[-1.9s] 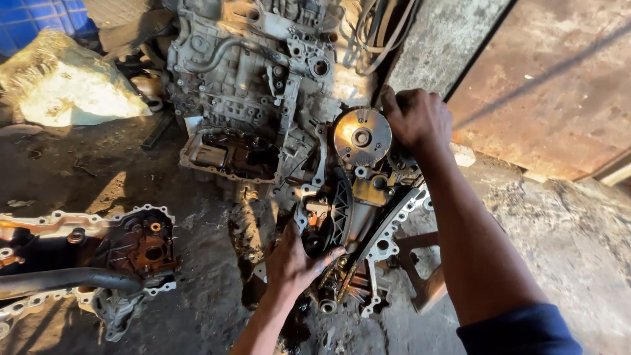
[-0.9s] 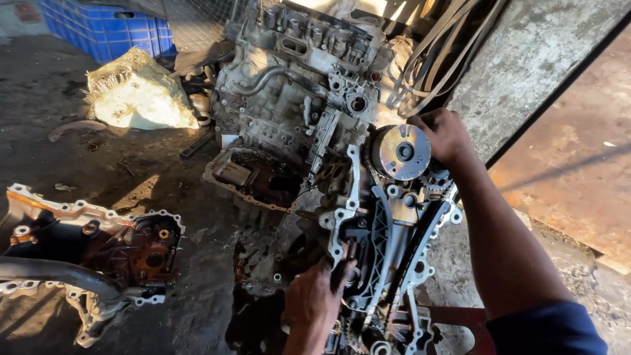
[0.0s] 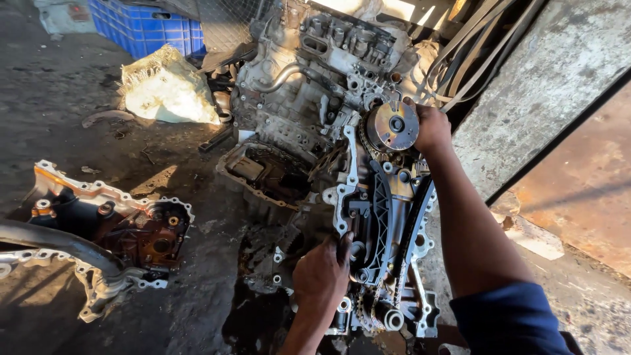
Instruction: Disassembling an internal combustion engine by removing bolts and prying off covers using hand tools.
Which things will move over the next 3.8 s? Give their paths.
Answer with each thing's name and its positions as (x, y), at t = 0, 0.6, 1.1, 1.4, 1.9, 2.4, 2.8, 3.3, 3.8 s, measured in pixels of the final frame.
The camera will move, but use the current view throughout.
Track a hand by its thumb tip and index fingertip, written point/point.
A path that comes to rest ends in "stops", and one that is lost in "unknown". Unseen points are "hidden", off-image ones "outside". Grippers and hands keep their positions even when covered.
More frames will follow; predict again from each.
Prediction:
engine block with timing chain: (383, 222) (371, 213) (368, 199) (374, 203) (379, 206) (372, 207) (385, 214) (393, 213) (393, 207)
left hand: (350, 239)/(341, 252) (341, 227)/(333, 245) (341, 210)/(333, 232) (347, 211)/(335, 235) (350, 210)/(339, 235) (346, 207)/(334, 227) (364, 201)/(350, 215) (369, 197)/(355, 209) (360, 207)/(358, 202)
right hand: (423, 128)/(414, 109) (408, 122)/(404, 120) (397, 128)/(396, 125) (394, 132)/(401, 112) (404, 132)/(416, 136) (422, 138)/(434, 147) (439, 168)/(443, 165) (437, 173)/(452, 175) (416, 210)/(424, 198)

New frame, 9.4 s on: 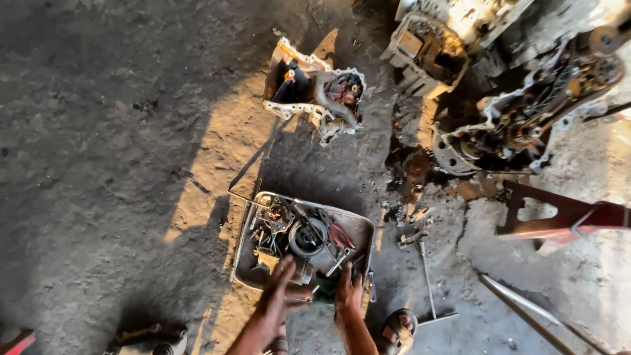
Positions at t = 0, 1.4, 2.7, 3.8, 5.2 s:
long T-handle socket wrench: (254, 202) (373, 217) (468, 227) (458, 214) (470, 201)
thin T-handle socket wrench: (428, 284) (428, 284) (428, 284) (420, 255) (476, 242)
left hand: (292, 262)/(290, 255) (376, 237)/(387, 227) (529, 219)/(536, 211) (462, 230)/(467, 226) (490, 227)/(502, 222)
right hand: (349, 263)/(350, 266) (400, 223)/(398, 225) (477, 275)/(472, 273) (420, 272)/(422, 264) (473, 266)/(480, 266)

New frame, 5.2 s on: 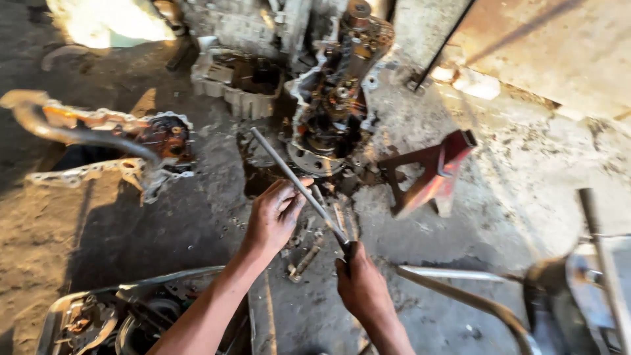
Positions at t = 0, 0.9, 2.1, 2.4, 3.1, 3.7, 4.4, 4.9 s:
long T-handle socket wrench: (298, 184) outside outside outside outside outside (396, 0) outside
thin T-handle socket wrench: (337, 232) outside hidden hidden hidden hidden hidden hidden
left hand: (305, 198)/(313, 184) outside (441, 11)/outside outside (382, 10)/outside outside (377, 6)/outside (374, 19)/outside
right hand: (338, 264)/(350, 259) outside (586, 149)/(577, 148) outside/(511, 29) (453, 6)/(435, 26) outside outside/(411, 13) outside

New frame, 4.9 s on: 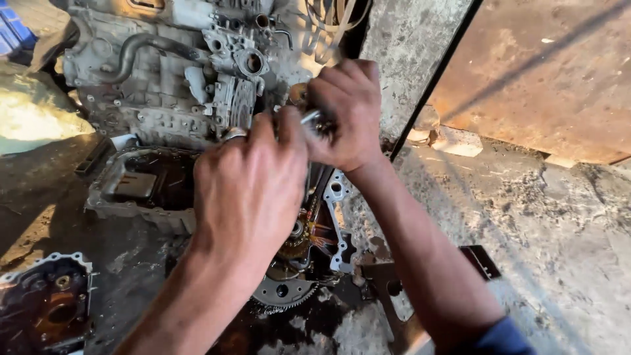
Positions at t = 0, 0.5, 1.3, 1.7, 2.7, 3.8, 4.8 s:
long T-handle socket wrench: (310, 120) (334, 118) (325, 98) (337, 93) (346, 99) (346, 100) (338, 122)
left hand: (298, 150)/(277, 104) (326, 163)/(325, 162) (343, 140)/(341, 125) (339, 125)/(344, 117) (355, 129)/(356, 108) (354, 122)/(355, 115) (331, 163)/(325, 167)
right hand: (294, 116)/(313, 115) (320, 70)/(288, 77) (293, 95)/(297, 86) (326, 48)/(325, 57) (311, 68)/(331, 114) (325, 68)/(345, 105) (318, 124)/(340, 77)

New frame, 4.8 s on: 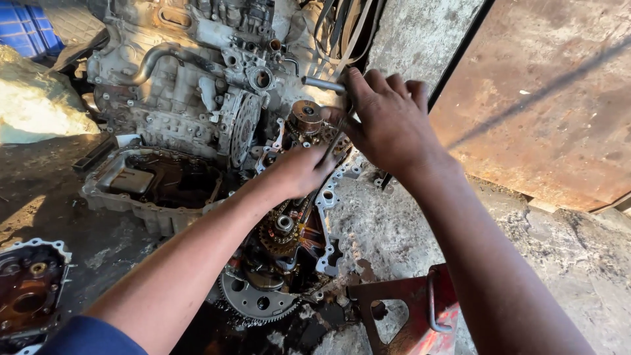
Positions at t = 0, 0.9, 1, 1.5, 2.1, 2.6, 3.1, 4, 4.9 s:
long T-handle socket wrench: (340, 123) (367, 99) (363, 96) (366, 97) (352, 106) (356, 100) (361, 105) (366, 104) (365, 96)
left hand: (331, 165)/(324, 170) (300, 162)/(307, 157) (300, 145)/(309, 145) (349, 138)/(339, 146) (342, 143)/(334, 149) (374, 94)/(381, 21) (360, 61)/(372, 37) (364, 53)/(364, 59) (308, 168)/(276, 150)
right hand: (325, 115)/(345, 81) (405, 35)/(408, 45) (404, 33)/(407, 40) (380, 45)/(388, 43) (371, 65)/(382, 46) (368, 62)/(388, 43) (377, 59)/(385, 69) (380, 58)/(391, 74) (369, 50)/(380, 61)

